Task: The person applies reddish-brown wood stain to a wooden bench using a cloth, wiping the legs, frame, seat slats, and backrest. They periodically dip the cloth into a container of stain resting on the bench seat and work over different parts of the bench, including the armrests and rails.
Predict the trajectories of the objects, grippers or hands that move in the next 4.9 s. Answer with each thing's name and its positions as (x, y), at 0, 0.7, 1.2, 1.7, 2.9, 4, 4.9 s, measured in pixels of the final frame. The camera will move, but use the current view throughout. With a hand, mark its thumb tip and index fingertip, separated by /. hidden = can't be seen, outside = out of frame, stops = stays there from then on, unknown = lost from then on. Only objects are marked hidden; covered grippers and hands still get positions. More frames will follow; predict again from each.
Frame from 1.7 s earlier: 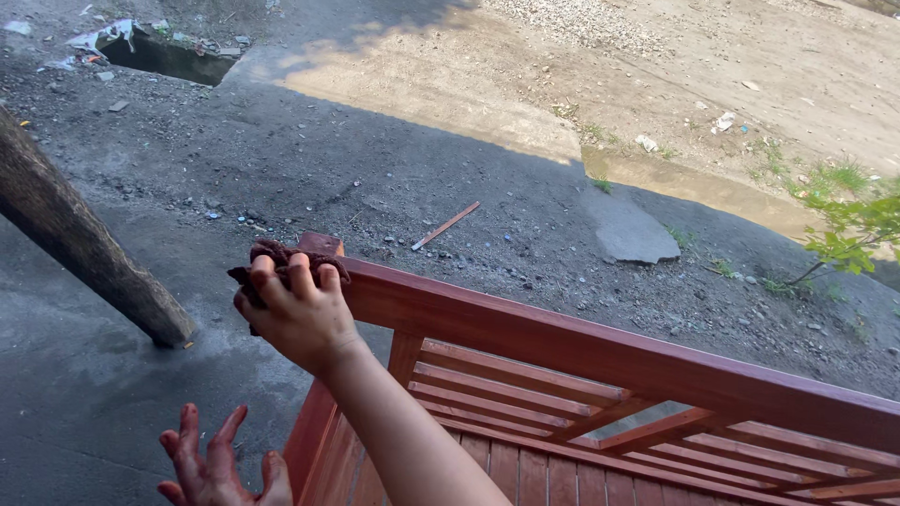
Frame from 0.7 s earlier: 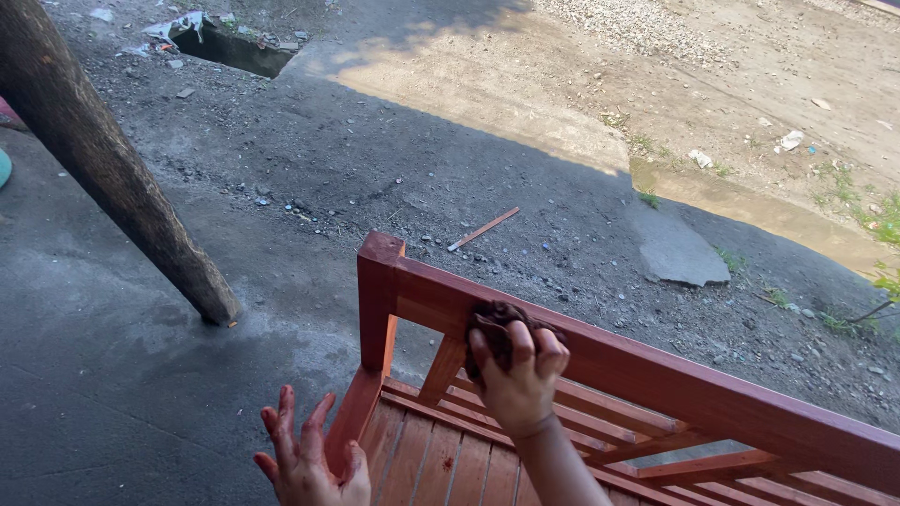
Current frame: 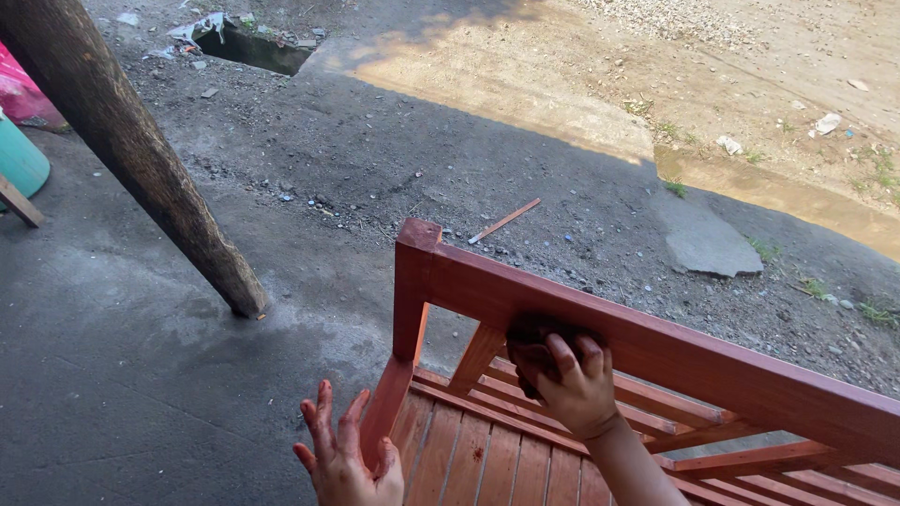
dark brown stained cloth: (544, 349) (565, 363) (398, 259) (398, 338) (407, 346) (428, 268) (487, 336)
left hand: (383, 450)/(363, 391) (384, 457)/(366, 397) (346, 456)/(324, 409) (342, 465)/(327, 423) (329, 475)/(314, 430) (282, 456)/(261, 427) (305, 445)/(273, 412)
right hand: (521, 364)/(519, 358) (542, 382)/(546, 370) (392, 289)/(380, 276) (386, 356)/(380, 349) (397, 368)/(386, 358) (396, 281)/(397, 263) (457, 338)/(484, 334)

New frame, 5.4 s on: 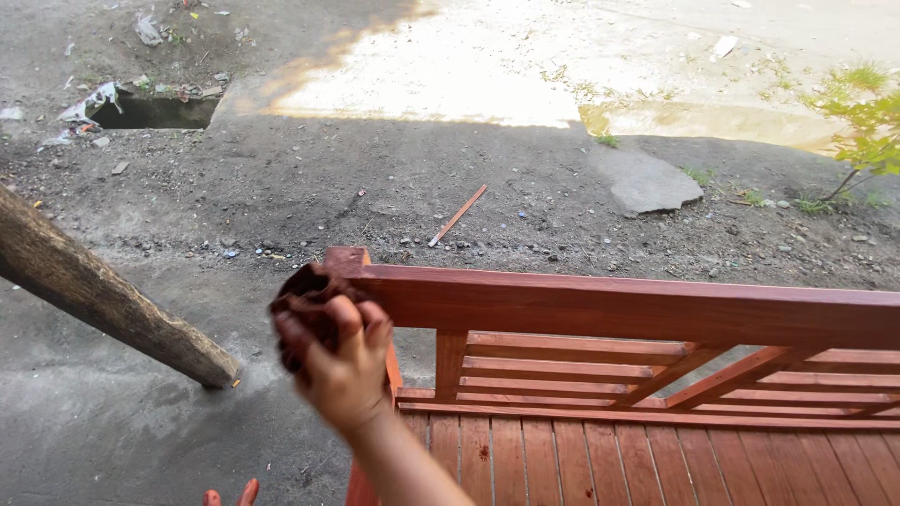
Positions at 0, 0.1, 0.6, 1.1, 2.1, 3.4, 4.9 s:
dark brown stained cloth: (311, 311) (335, 315) (557, 333) (817, 352) outside (416, 319) (874, 340)
left hand: (299, 477)/(257, 445) (308, 475)/(268, 442) (417, 464)/(386, 431) (585, 456)/(564, 411) (533, 461)/(502, 426) (351, 478)/(317, 444) (645, 434)/(635, 393)
right hand: (284, 349)/(276, 326) (327, 333)/(316, 316) (552, 345)/(549, 318) (806, 376)/(814, 334) (884, 341)/outside (420, 352)/(406, 339) (835, 354)/outside

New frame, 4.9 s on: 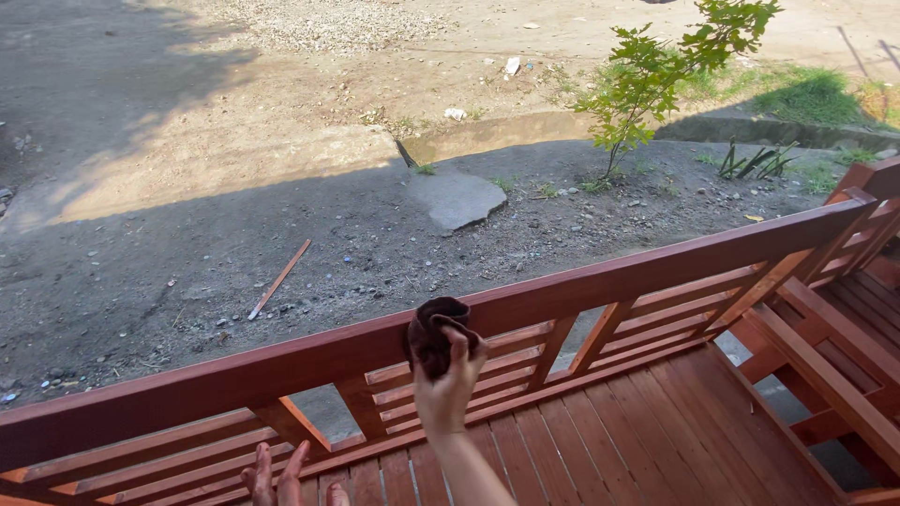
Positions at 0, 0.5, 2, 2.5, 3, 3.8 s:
dark brown stained cloth: (442, 333) (510, 326) (597, 317) (582, 307) (791, 253) (747, 321)
left hand: (318, 472)/(297, 438) (374, 450)/(353, 422) (476, 431)/(458, 398) (472, 427)/(458, 391) (661, 363)/(639, 322) (663, 380)/(635, 359)
right hand: (426, 352)/(449, 329) (497, 341)/(516, 311) (584, 329)/(601, 310) (580, 327)/(590, 304) (792, 260)/(801, 243) (761, 318)/(749, 299)

